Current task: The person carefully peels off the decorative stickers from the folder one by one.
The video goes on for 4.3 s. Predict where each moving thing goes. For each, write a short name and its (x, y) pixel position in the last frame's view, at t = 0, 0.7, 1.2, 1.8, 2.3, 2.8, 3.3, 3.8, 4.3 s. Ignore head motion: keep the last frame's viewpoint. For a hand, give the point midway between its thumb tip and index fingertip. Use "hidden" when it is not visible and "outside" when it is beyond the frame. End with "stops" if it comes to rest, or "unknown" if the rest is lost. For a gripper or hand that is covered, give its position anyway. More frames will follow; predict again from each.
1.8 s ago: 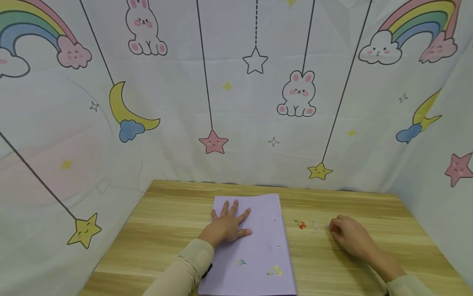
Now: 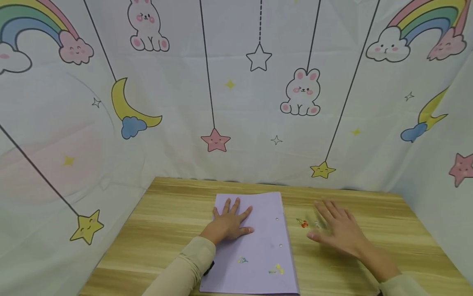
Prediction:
right hand: (306, 215) (283, 224) (260, 230) (241, 246) (239, 256) stops

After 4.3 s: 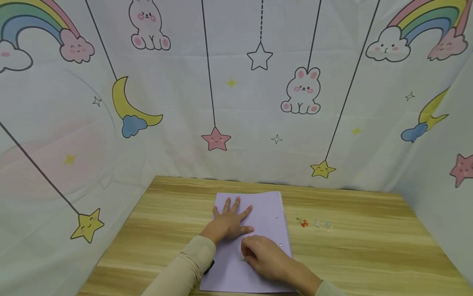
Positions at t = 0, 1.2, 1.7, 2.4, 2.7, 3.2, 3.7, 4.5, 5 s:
blue flower sticker with green stem: (244, 259) (253, 245) (264, 234) (280, 225) (294, 224) (305, 225) (307, 228) hidden hidden
right hand: (241, 255) (250, 242) (261, 232) (278, 224) (291, 222) (302, 225) (304, 227) (301, 231) (301, 236)

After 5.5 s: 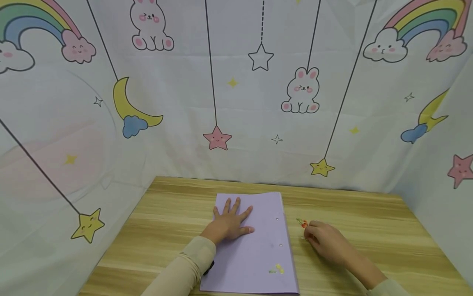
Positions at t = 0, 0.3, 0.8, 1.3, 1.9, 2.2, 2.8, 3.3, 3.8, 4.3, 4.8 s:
right hand: (300, 238) (301, 238) (303, 238) (298, 233) (290, 227) (285, 229) (275, 247) (273, 255) (274, 260) stops

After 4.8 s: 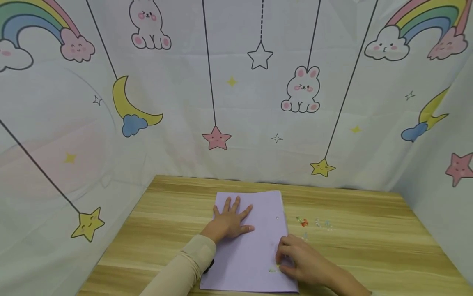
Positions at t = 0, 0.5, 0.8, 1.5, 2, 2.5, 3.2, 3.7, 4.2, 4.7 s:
yellow flower sticker: (275, 268) (275, 268) (275, 268) (276, 267) (277, 268) (279, 266) (281, 256) (284, 243) (292, 234) (301, 229)
right hand: (274, 263) (274, 263) (274, 262) (274, 260) (275, 259) (275, 259) (277, 254) (281, 242) (290, 233) (298, 227)

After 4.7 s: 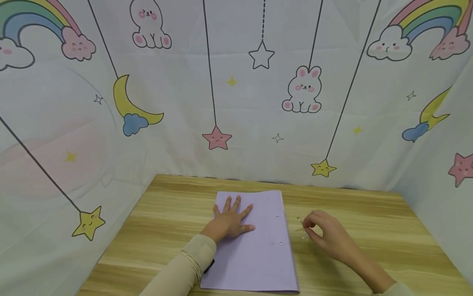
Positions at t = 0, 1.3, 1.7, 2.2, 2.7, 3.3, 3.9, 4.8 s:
yellow flower sticker: (302, 229) (322, 229) (320, 231) (318, 233) (317, 236) (317, 238) (318, 240) (322, 241)
right hand: (299, 227) (319, 227) (317, 231) (317, 232) (315, 236) (315, 241) (315, 241) (314, 236)

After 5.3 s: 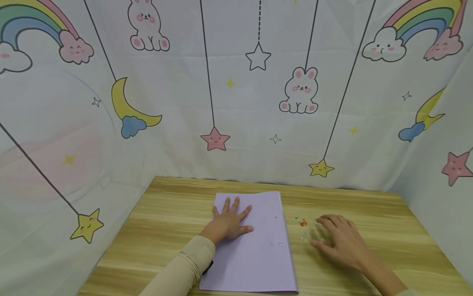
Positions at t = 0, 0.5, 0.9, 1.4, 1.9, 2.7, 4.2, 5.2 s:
purple folder: (249, 242) (249, 242) (249, 242) (249, 242) (249, 242) (249, 242) (262, 218) (234, 234)
left hand: (248, 215) (248, 215) (253, 219) (269, 214) (269, 209) (268, 210) (222, 164) (185, 204)
right hand: (308, 229) (303, 229) (294, 230) (283, 232) (280, 241) (285, 240) (286, 243) (279, 260)

